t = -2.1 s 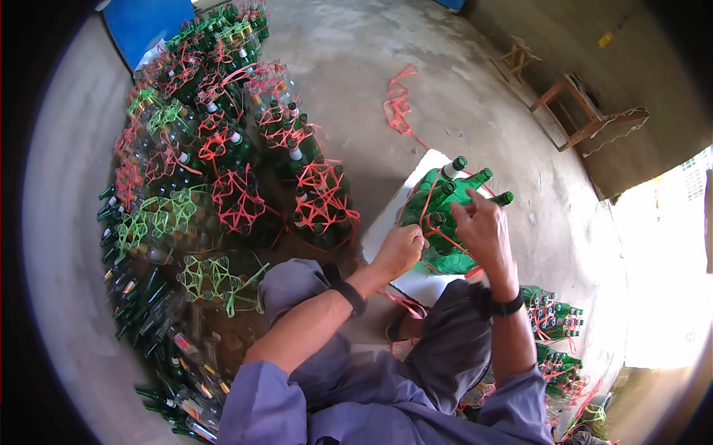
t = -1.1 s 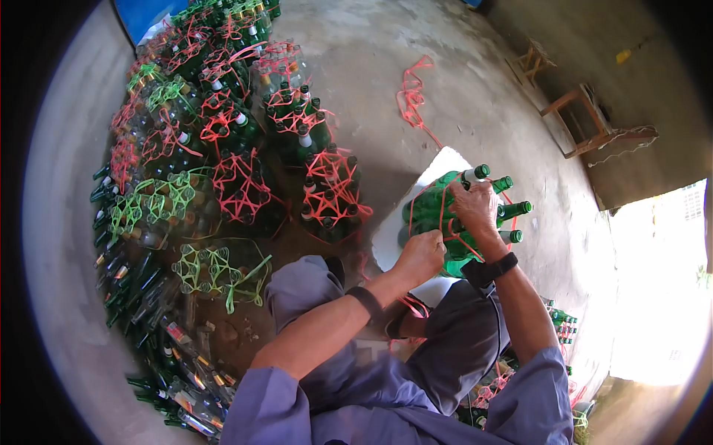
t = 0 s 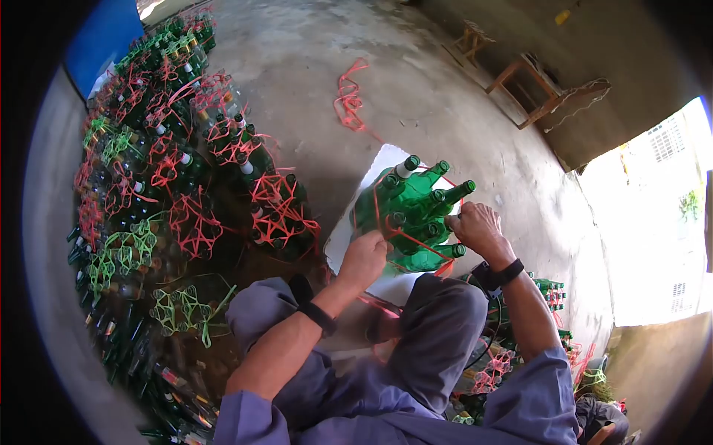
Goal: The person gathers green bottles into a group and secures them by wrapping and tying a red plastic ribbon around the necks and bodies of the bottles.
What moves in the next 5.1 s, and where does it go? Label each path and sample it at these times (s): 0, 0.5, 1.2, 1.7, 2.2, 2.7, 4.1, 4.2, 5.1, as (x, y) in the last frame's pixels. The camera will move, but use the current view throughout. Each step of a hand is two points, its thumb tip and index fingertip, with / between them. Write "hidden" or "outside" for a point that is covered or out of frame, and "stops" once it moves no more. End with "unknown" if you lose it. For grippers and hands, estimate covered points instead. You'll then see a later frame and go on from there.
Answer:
green glass bottle: hidden hidden hidden hidden hidden hidden (461, 343) (466, 337) (503, 215)
right hand: (451, 221)/(464, 221) (460, 225)/(466, 218) (464, 227)/(475, 223) (427, 199)/(448, 203) (433, 201)/(447, 204) (441, 211)/(450, 211) (463, 343)/(468, 343) (473, 338)/(478, 340) (547, 249)/(555, 238)

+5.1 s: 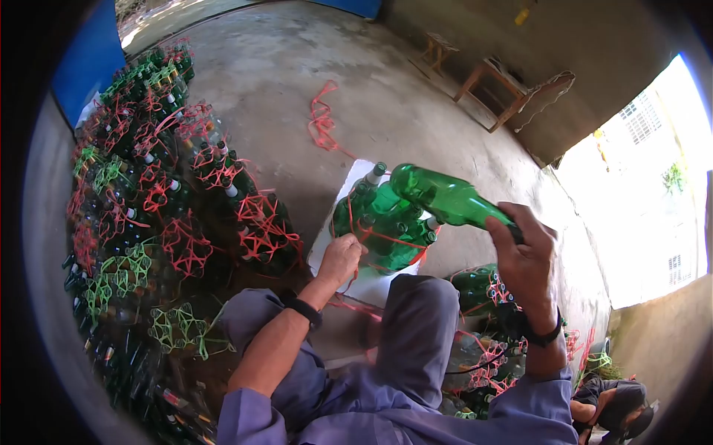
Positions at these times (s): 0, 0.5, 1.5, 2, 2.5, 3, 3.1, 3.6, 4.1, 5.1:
red plastic ribbon: (363, 233) (363, 232) (367, 232) (370, 230) (372, 229) (373, 229) (373, 229) (368, 231) (368, 233) (378, 236)
green glass bottle: (448, 198) (396, 203) (393, 190) (390, 194) (390, 197) (388, 201) (386, 202) (380, 211) (379, 208) (386, 206)
left hand: (357, 246)/(362, 253) (358, 246)/(360, 253) (358, 243)/(361, 251) (359, 243)/(363, 251) (360, 241)/(363, 251) (357, 239)/(364, 247) (358, 239)/(364, 245) (359, 244)/(361, 253) (363, 241)/(367, 250) (370, 255)/(364, 253)
right hand: (493, 222)/(500, 212) (419, 198)/(434, 198) (411, 166)/(420, 164) (405, 168)/(414, 169) (396, 172)/(419, 175) (387, 179)/(407, 183) (387, 185)/(403, 186) (372, 193)/(388, 193) (376, 187)/(390, 182) (381, 240)/(376, 253)

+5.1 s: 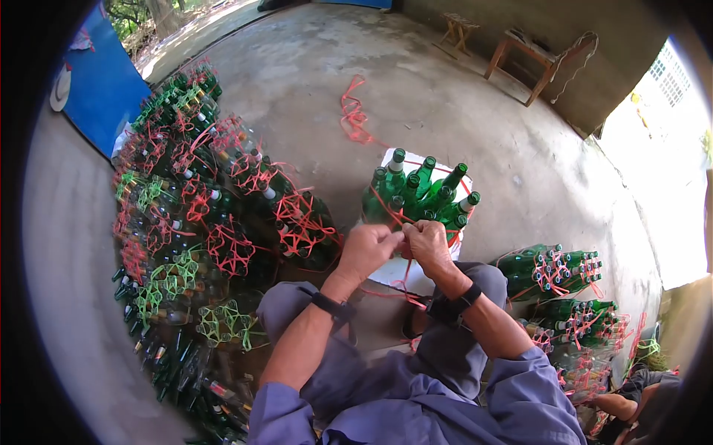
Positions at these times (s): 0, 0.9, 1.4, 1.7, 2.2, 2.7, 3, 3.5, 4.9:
red plastic ribbon: (403, 222) (419, 210) (418, 212) (421, 223) (431, 228) (443, 234) (441, 234) (447, 232) (426, 205)
left hand: (395, 242)/(391, 240) (404, 213)/(398, 202) (405, 210)/(396, 203) (405, 209)/(397, 202) (420, 210)/(421, 198) (450, 232)/(443, 225) (444, 232)/(437, 224) (440, 227)/(436, 218) (415, 170)/(413, 168)
right hand: (405, 226)/(403, 240) (440, 206)/(446, 215) (435, 226)/(441, 230) (439, 234)/(436, 241) (430, 231)/(424, 239) (417, 232)/(418, 229) (415, 231)/(409, 229) (430, 227)/(424, 239) (433, 232)/(424, 245)

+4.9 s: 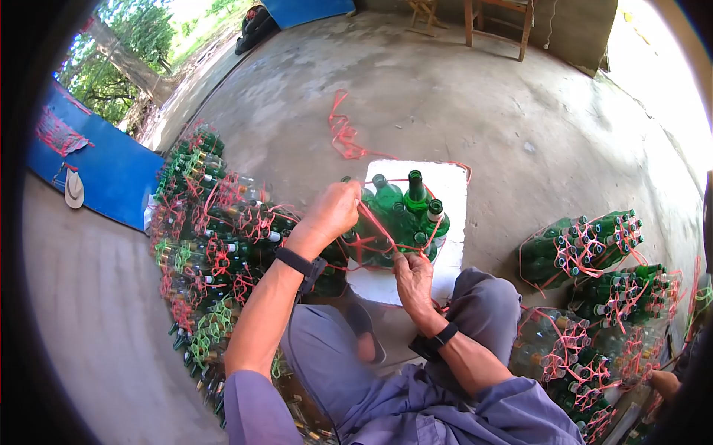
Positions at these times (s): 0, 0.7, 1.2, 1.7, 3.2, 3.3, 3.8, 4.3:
red plastic ribbon: (381, 230) (382, 229) (395, 244) (406, 256) (390, 254) (390, 256) (387, 250) (393, 248)
left hand: (355, 200)/(355, 197) (359, 195)/(362, 194) (377, 219)/(369, 200) (386, 252)/(381, 223) (399, 277)/(397, 271) (397, 281)/(396, 275) (407, 306)/(411, 297) (380, 247)/(378, 231)
right hand: (399, 254)/(395, 268) (399, 252)/(397, 270) (408, 263)/(406, 276) (423, 272)/(422, 286) (405, 289)/(406, 305) (409, 282)/(406, 302) (391, 257)/(392, 265) (401, 256)/(402, 264)

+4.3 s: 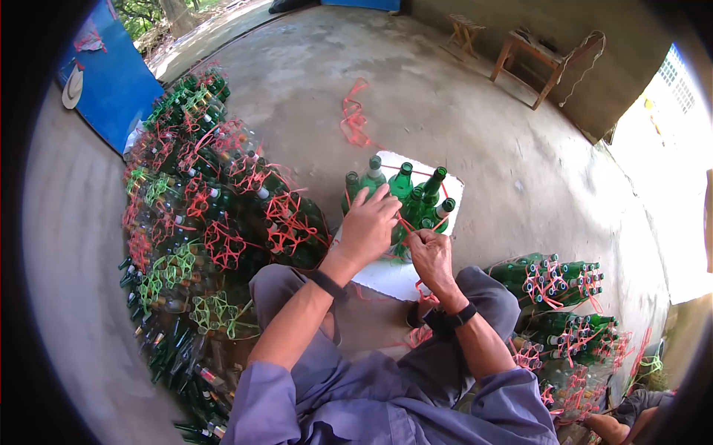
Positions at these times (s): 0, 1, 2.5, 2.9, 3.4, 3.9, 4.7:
red plastic ribbon: (405, 226) (419, 219) (435, 225) (423, 217) (423, 206) (424, 211) (441, 229)
left hand: (396, 222)/(399, 206) (393, 222)/(398, 210) (441, 229)/(440, 214) (420, 207)/(422, 199) (417, 170)/(417, 170) (422, 175)/(427, 176) (430, 235)/(439, 210)
right hand: (412, 235)/(409, 244) (438, 216)/(441, 224) (416, 230)/(422, 231) (425, 219)/(427, 235) (430, 221)/(432, 235) (430, 219)/(431, 235) (451, 237)/(448, 255)

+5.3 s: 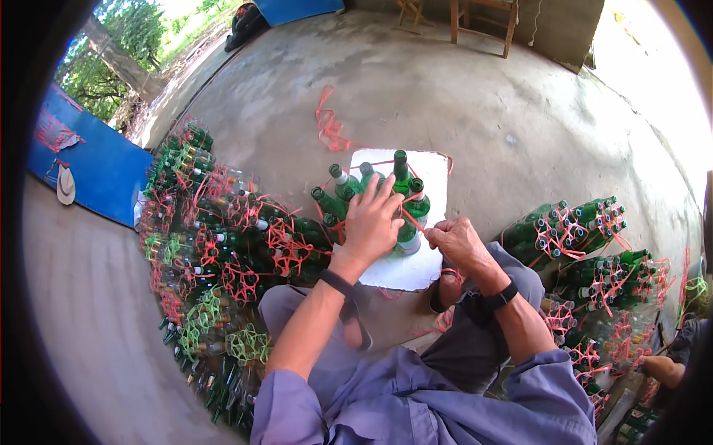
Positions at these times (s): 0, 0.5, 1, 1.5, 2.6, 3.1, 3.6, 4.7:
red plastic ribbon: (414, 222) (399, 212) (396, 211) (398, 211) (412, 203) (413, 187) (416, 190) (411, 181)
left hand: (399, 223)/(400, 199) (411, 243)/(416, 229) (415, 244)/(415, 245) (405, 261)/(413, 262) (399, 217)/(396, 198) (399, 216)/(396, 198) (403, 203)/(401, 189) (403, 187)/(400, 182)
right hand: (428, 232)/(435, 248) (424, 239)/(433, 254) (414, 219)/(422, 232) (408, 212)/(411, 220) (422, 207)/(428, 216) (419, 173)/(425, 174) (424, 179)/(425, 181) (410, 184)/(411, 187)

